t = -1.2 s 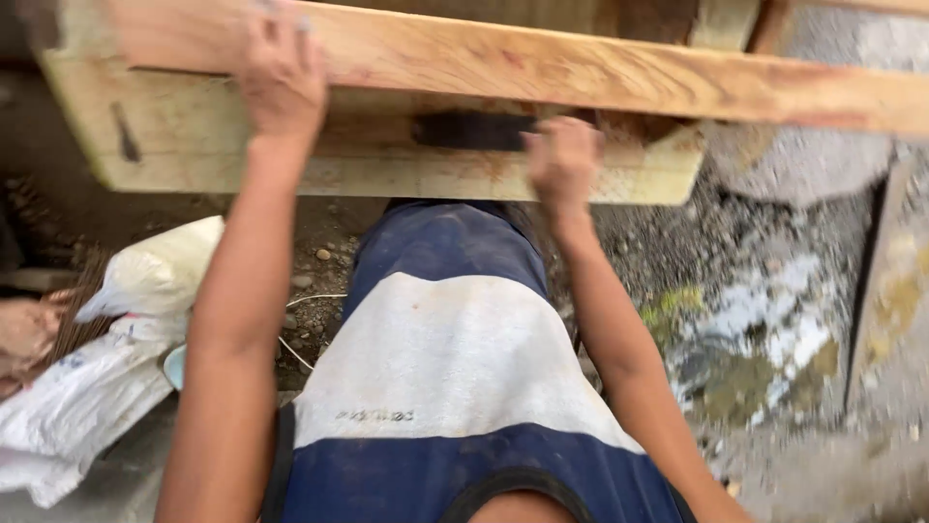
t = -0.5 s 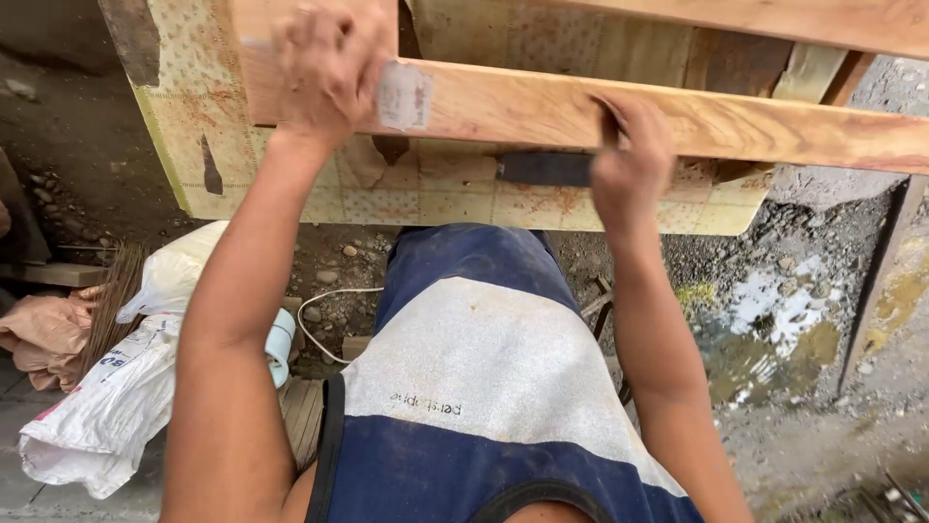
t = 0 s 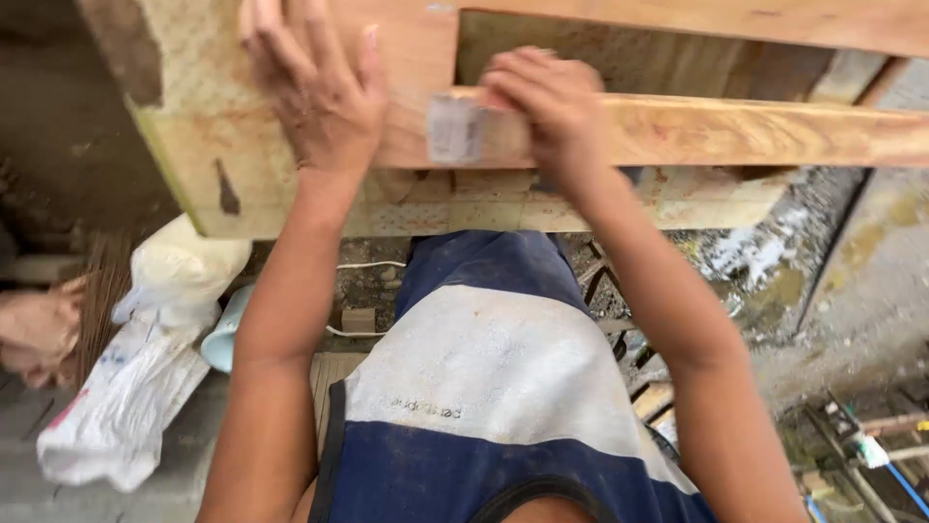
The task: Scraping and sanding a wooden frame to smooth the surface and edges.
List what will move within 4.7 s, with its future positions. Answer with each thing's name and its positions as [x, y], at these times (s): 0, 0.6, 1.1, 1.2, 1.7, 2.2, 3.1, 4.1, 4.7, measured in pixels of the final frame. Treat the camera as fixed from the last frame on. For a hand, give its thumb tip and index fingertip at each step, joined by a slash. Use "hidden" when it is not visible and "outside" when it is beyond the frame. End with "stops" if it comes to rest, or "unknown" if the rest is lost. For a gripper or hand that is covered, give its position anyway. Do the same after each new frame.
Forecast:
small reddish-brown sandpaper piece: [486, 97] [542, 97] [580, 97] [575, 100] [704, 117] [591, 109] [605, 109] [809, 110] [808, 166]
left hand: [368, 29]/outside [378, 66]/[327, 52] [396, 54]/[353, 2] [397, 59]/[355, 5] [409, 58]/[371, 7] [407, 61]/[366, 11] [568, 123]/[553, 110] [569, 112]/[541, 116] [568, 200]/[575, 188]
right hand: [494, 112]/[486, 96] [486, 146]/[476, 125] [593, 129]/[599, 100] [589, 133]/[585, 104] [682, 130]/[691, 101] [600, 140]/[610, 110] [653, 148]/[658, 117] [821, 146]/[802, 142] [860, 194]/[844, 184]

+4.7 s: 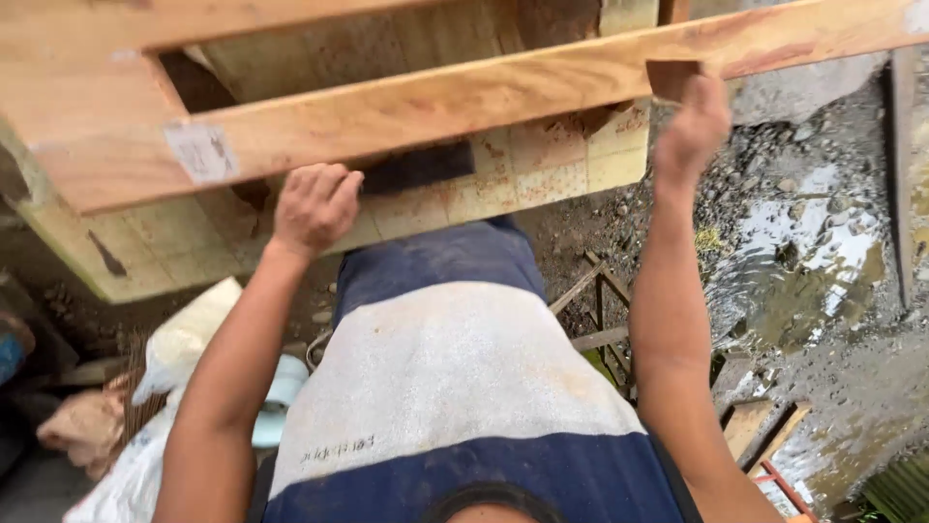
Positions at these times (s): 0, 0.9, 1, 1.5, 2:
small reddish-brown sandpaper piece: [672, 80] [544, 155] stops
flat metal scraper blade with wooden handle: [404, 170] [440, 154] [499, 139] [641, 47] [560, 108]
left hand: [349, 178]/[351, 163] [407, 232]/[395, 199] [458, 222]/[447, 182] [540, 140]/[537, 92] [298, 57]/[299, 98]
right hand: [687, 79]/[671, 75] [493, 208]/[519, 163] [465, 214]/[473, 164] [624, 108]/[649, 50] [612, 127]/[583, 82]

